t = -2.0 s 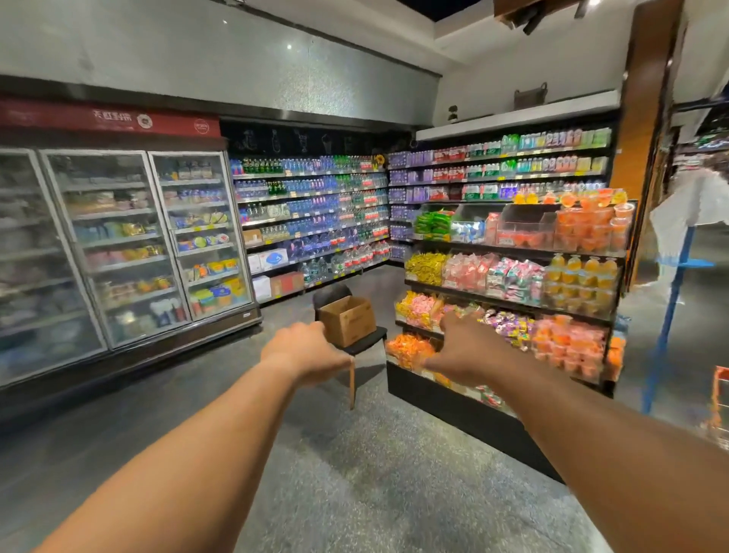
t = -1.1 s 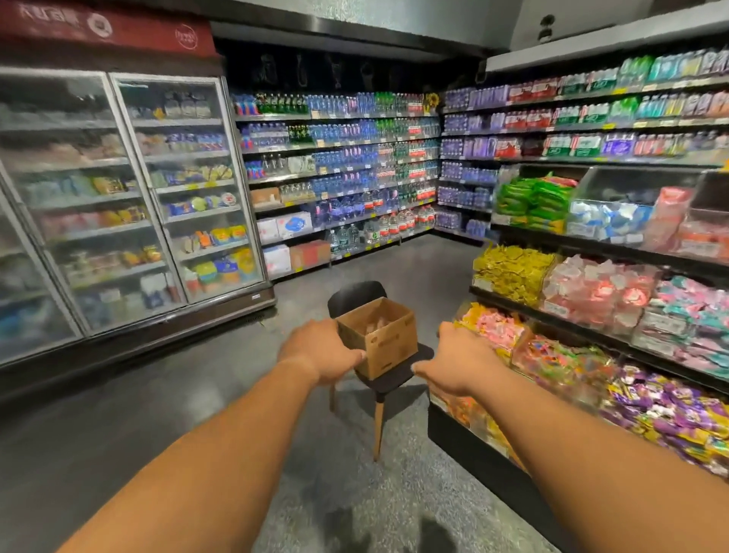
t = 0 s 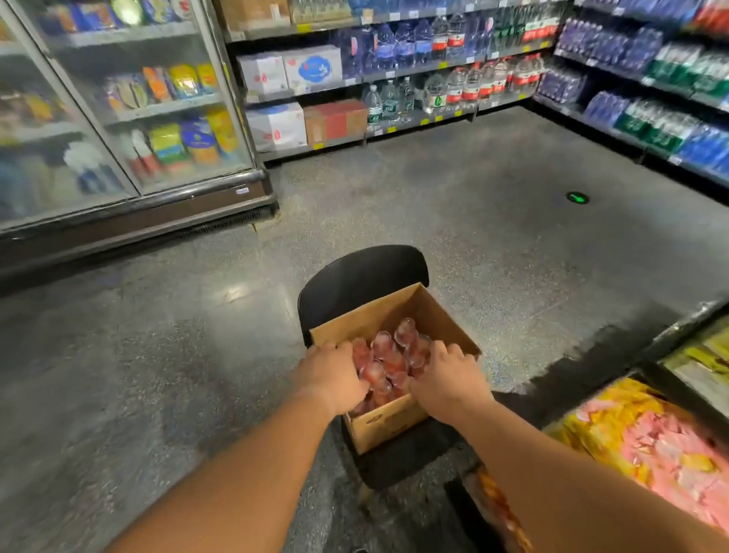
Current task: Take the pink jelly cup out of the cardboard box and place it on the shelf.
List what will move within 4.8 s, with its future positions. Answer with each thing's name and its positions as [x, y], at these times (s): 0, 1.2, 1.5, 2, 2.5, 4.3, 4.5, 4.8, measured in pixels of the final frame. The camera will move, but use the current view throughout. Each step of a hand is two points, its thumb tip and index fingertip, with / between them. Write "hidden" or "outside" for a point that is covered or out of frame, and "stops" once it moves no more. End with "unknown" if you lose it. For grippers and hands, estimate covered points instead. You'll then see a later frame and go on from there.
pink jelly cup: hidden [400, 387] [409, 365] [477, 304] hidden hidden hidden hidden
pink jelly cup: hidden hidden [436, 356] [531, 313] hidden hidden hidden hidden
left hand: [369, 378]/[353, 357] [417, 370]/[405, 366] [418, 347]/[410, 335] [474, 285]/[474, 279] unknown
right hand: [409, 375]/[431, 348] [421, 359]/[419, 362] [420, 334]/[419, 330] [535, 295]/[547, 295] unknown

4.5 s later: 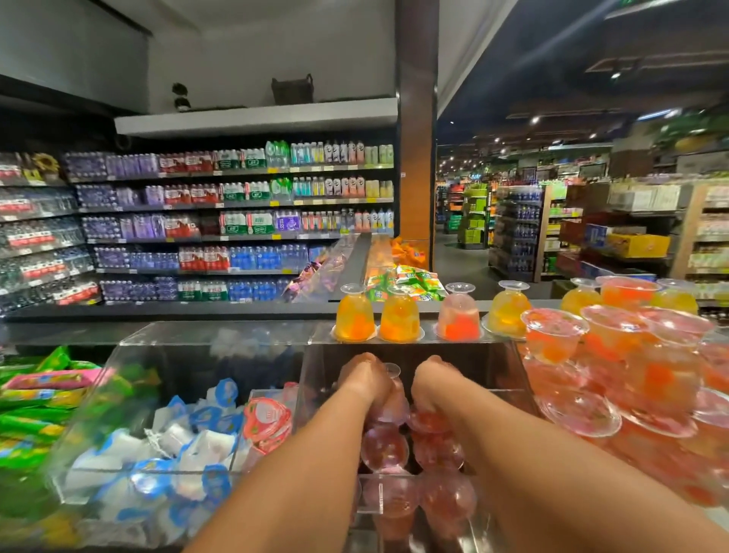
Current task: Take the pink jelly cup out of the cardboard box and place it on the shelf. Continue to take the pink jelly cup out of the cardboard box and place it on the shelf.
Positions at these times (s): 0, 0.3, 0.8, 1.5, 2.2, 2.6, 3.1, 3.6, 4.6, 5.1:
pink jelly cup: [386, 401] [402, 403] [426, 405] [390, 423] hidden hidden hidden hidden hidden hidden
pink jelly cup: [426, 410] [443, 410] [463, 412] hidden hidden hidden hidden hidden hidden hidden
right hand: [416, 398]/[428, 376] [434, 396]/[435, 379] [455, 396]/[464, 384] [417, 385]/[437, 368] outside unknown

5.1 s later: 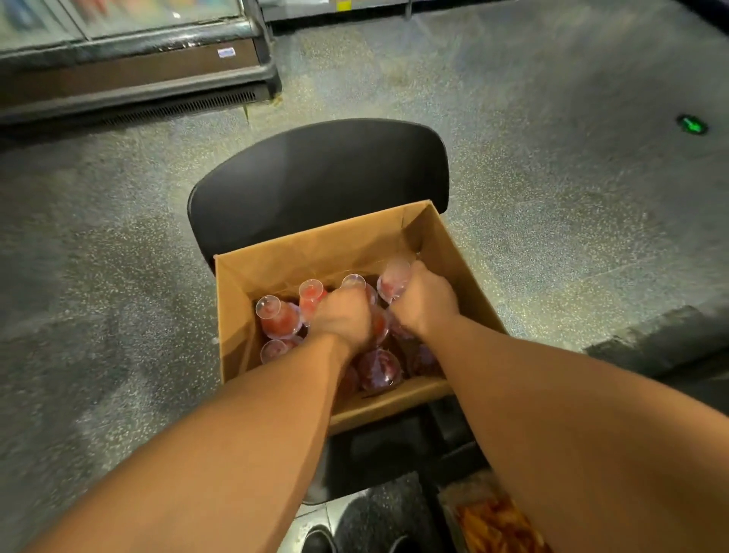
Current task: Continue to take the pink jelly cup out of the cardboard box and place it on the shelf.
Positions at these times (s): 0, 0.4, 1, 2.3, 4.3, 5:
pink jelly cup: [375, 324] [359, 218] hidden hidden hidden hidden
pink jelly cup: [400, 319] [426, 216] hidden hidden hidden hidden
left hand: [366, 309]/[365, 297] [350, 209]/[352, 229] unknown
right hand: [389, 293]/[409, 277] [427, 205]/[445, 196] unknown

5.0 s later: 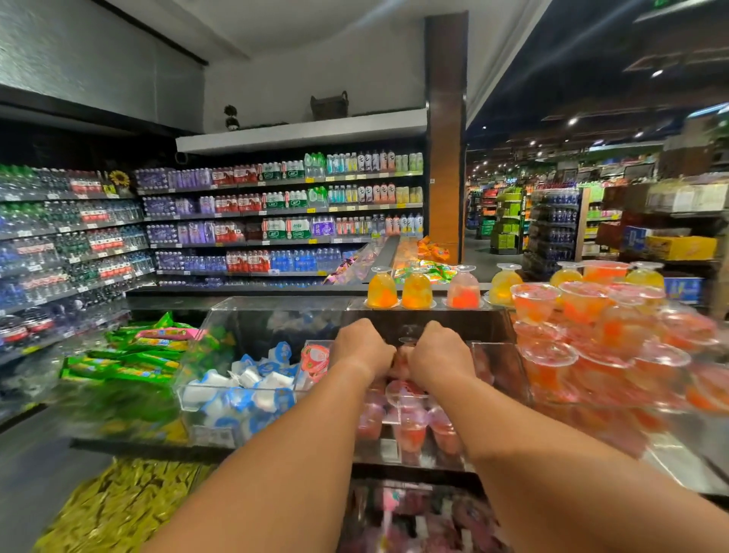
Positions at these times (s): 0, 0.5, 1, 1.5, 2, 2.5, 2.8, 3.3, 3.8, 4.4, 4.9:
left hand: [389, 346]/[373, 341] [105, 504]/[84, 497] unknown
right hand: [407, 347]/[427, 340] [196, 483]/[260, 446] unknown

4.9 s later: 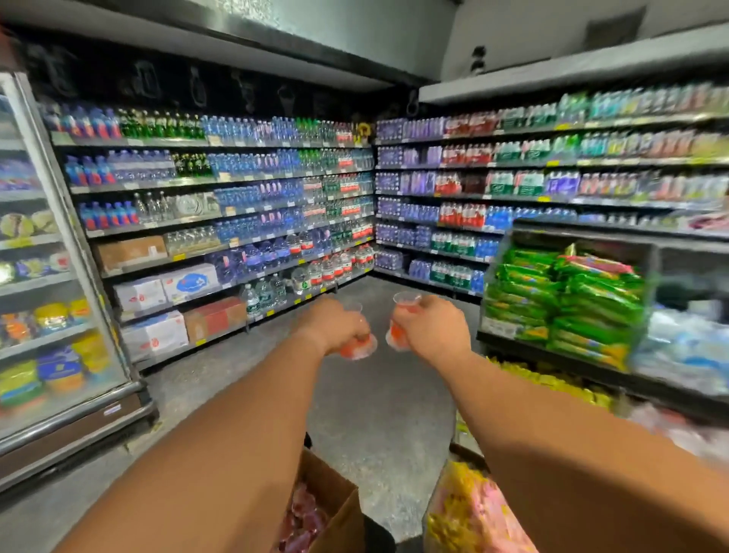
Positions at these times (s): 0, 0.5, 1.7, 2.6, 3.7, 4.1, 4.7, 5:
pink jelly cup: [355, 335] [646, 323] outside outside outside outside outside hidden
pink jelly cup: [403, 323] outside outside outside outside outside outside hidden
left hand: [368, 332]/[361, 333] [691, 324]/[647, 310] outside outside outside outside outside/[702, 370] outside
right hand: [403, 317]/[410, 325] outside outside outside outside outside outside outside/[623, 509]

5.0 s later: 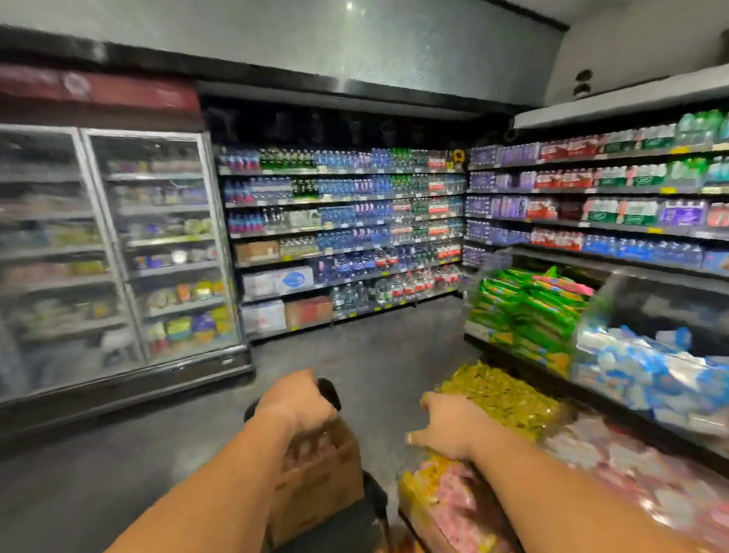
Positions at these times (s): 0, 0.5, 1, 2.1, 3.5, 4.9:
pink jelly cup: hidden hidden hidden [270, 482] [357, 323] outside
pink jelly cup: hidden hidden hidden [305, 470] [388, 328] outside
left hand: [335, 413]/[322, 396] [252, 452]/[244, 429] [272, 424]/[266, 416] [275, 475]/[272, 481] [362, 331]/[361, 320] outside
right hand: [403, 437]/[424, 410] [319, 453]/[335, 426] [310, 421]/[319, 412] [293, 471]/[290, 468] [378, 331]/[394, 331] outside

